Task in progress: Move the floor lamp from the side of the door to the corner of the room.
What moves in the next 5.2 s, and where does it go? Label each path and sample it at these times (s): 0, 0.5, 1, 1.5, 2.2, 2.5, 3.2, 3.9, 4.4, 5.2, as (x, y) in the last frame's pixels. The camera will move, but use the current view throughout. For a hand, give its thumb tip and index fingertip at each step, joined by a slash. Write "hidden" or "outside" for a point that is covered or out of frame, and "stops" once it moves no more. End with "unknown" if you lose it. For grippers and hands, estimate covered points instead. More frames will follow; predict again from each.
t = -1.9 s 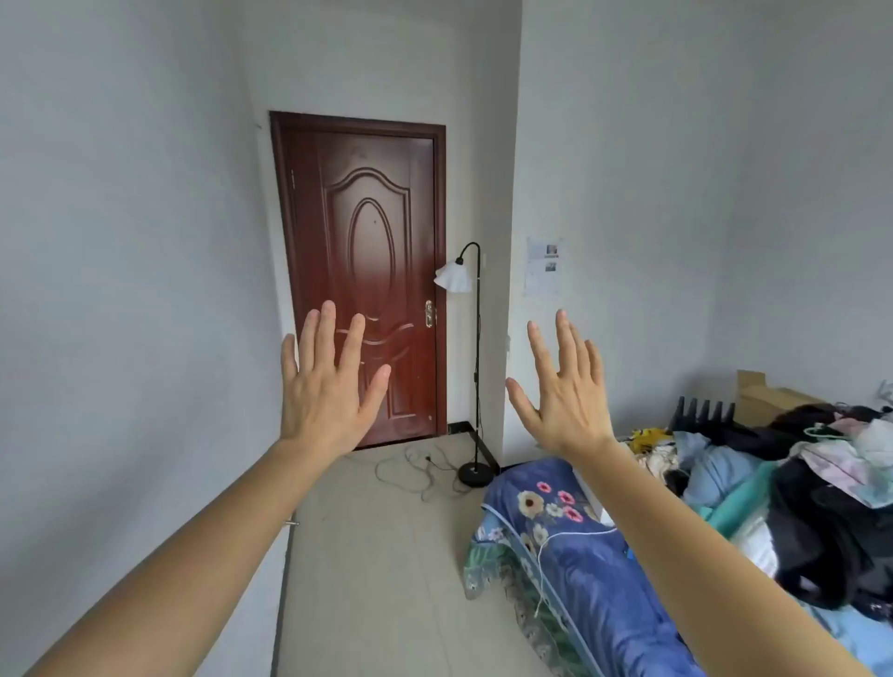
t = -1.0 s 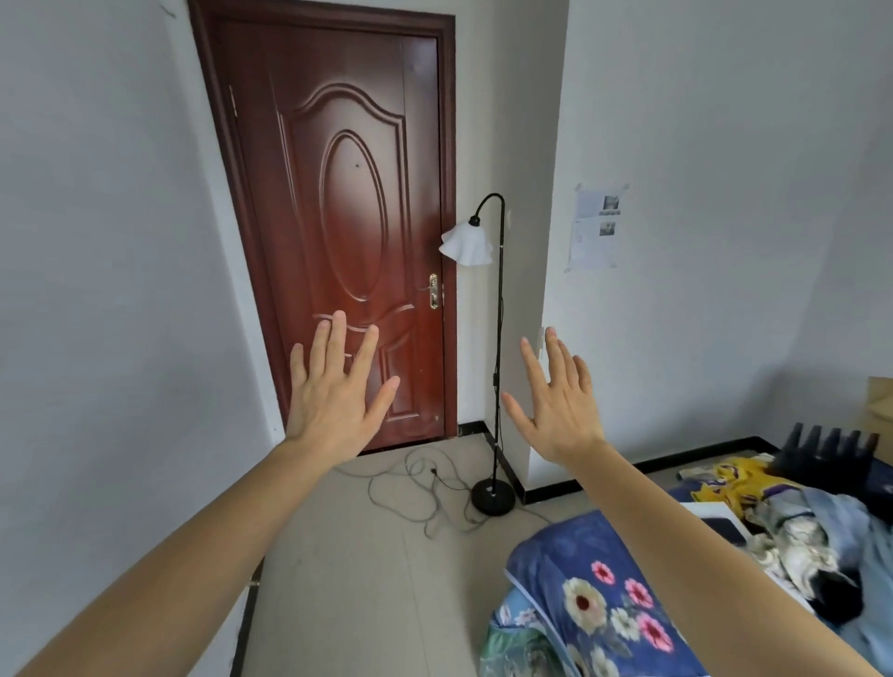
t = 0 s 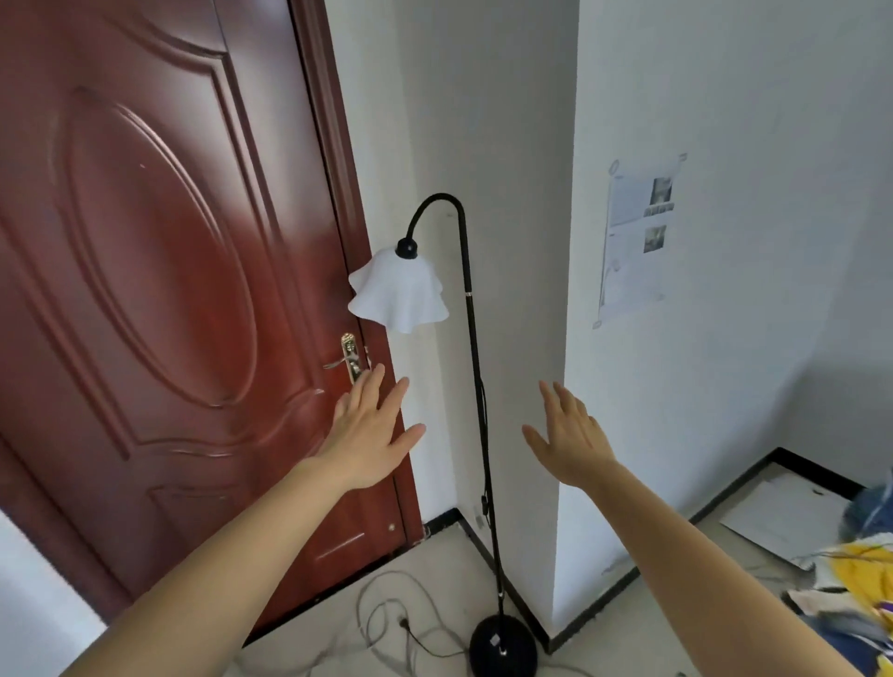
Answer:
black floor lamp with white shade: (480, 405) (480, 405) (526, 423) (557, 459) outside outside hidden hidden hidden hidden
black power cord with switch and plug: (486, 516) (486, 516) (486, 516) (424, 584) outside outside outside hidden hidden hidden
left hand: (419, 421)/(401, 373) (469, 349)/(458, 334) (471, 352)/(479, 375) (464, 388)/(440, 408) outside outside unknown
right hand: (527, 424)/(546, 381) (500, 406)/(514, 379) (471, 433)/(482, 433) (462, 470)/(472, 477) outside outside unknown

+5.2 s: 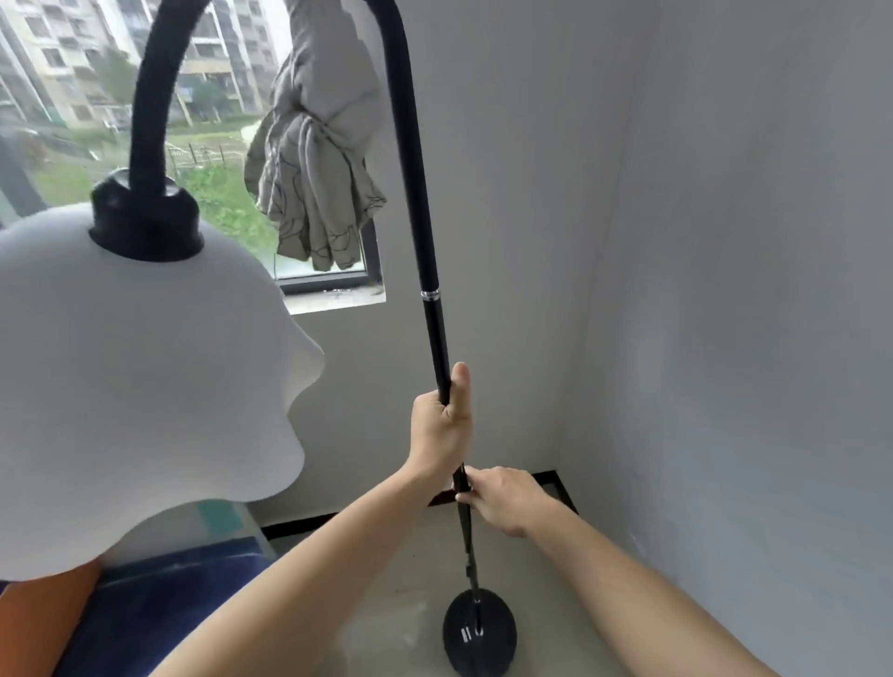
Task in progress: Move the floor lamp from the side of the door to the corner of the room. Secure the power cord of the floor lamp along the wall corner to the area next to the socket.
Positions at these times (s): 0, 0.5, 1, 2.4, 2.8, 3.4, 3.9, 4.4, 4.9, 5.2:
black floor lamp with white shade: (442, 380) (480, 309) (505, 294) (495, 308) (490, 320) stops
black power cord with switch and plug: (473, 579) (467, 428) (507, 392) (529, 403) (566, 410) (630, 443) (616, 401) (636, 405) (606, 437) (600, 445)
left hand: (471, 363)/(443, 412) (496, 286)/(471, 315) (526, 264)/(508, 289) (500, 320)/(492, 340) (535, 318)/(544, 325) (579, 349)/(587, 358) (568, 338)/(576, 346) (628, 378)/(630, 388) (629, 449)/(624, 464) (610, 454)/(615, 459)
right hand: (458, 489)/(469, 483) (473, 387)/(478, 392) (499, 352)/(505, 360) (541, 345)/(532, 357) (563, 363)/(560, 378) (593, 380)/(581, 388) (622, 400)/(608, 427) (650, 413)/(628, 425) (645, 485)/(634, 490) (636, 528)/(625, 536)

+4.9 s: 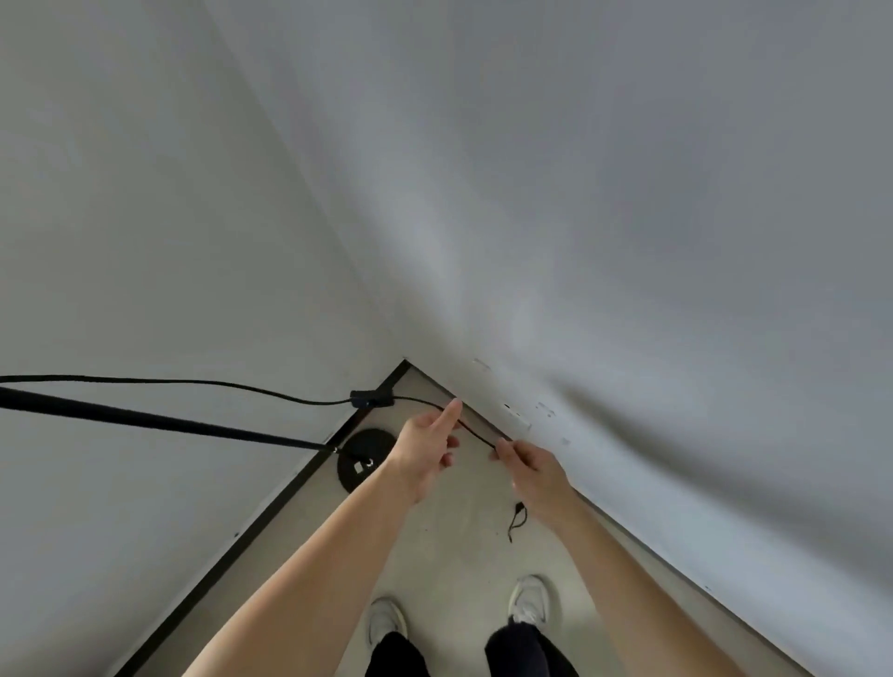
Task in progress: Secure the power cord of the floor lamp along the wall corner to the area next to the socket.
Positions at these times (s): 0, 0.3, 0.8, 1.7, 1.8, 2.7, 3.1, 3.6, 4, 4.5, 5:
black power cord with switch and plug: (419, 401) (420, 392) (416, 435) (428, 361) (426, 357) (442, 362) (444, 358) (446, 366) (466, 378) (472, 378) (475, 376)
left hand: (457, 402)/(461, 423) (438, 398)/(448, 404) (466, 452)/(473, 461) (444, 359)/(450, 360) (440, 354)/(447, 355) (463, 352)/(462, 360) (463, 350)/(462, 358) (463, 354)/(464, 361) (516, 404)/(518, 406) (523, 396)/(523, 399) (524, 394)/(524, 396)
right hand: (500, 442)/(489, 463) (512, 481)/(503, 495) (497, 483)/(487, 488) (493, 413)/(486, 412) (493, 411)/(485, 412) (491, 378)/(490, 374) (500, 397)/(501, 402) (527, 427)/(521, 427) (524, 420)/(518, 423) (546, 428)/(540, 434) (537, 422)/(548, 426)

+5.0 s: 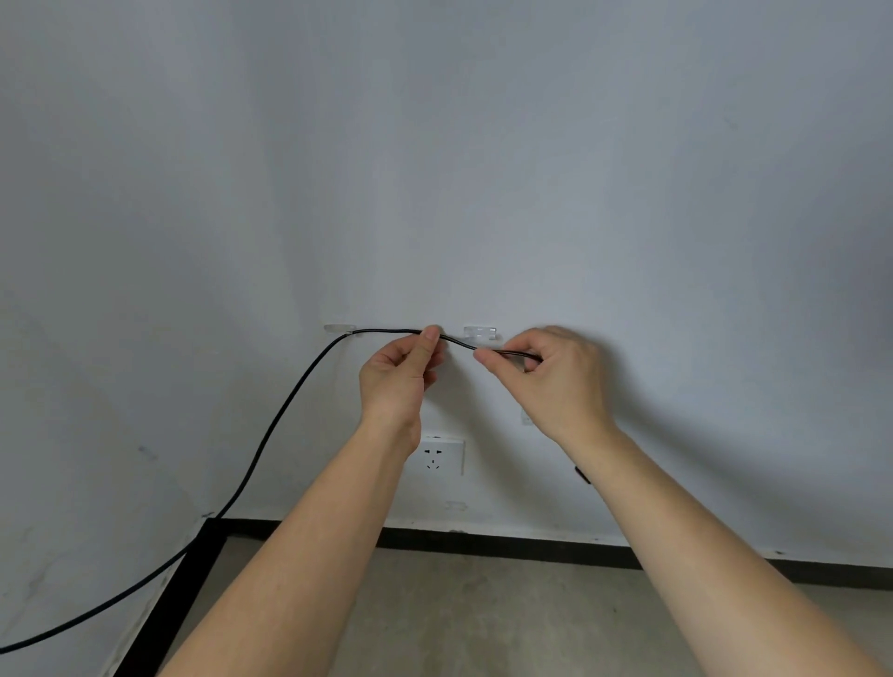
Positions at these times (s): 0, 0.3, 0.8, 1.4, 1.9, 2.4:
left hand: (435, 331)/(437, 339) (436, 330)/(435, 343) (436, 329)/(436, 342) (436, 332)/(437, 344) (513, 392)/(512, 391) (517, 386)/(519, 395)
right hand: (482, 347)/(499, 355) (483, 339)/(508, 353) (500, 327)/(508, 330) (504, 421)/(494, 416) (510, 424)/(503, 439) (539, 433)/(536, 433)

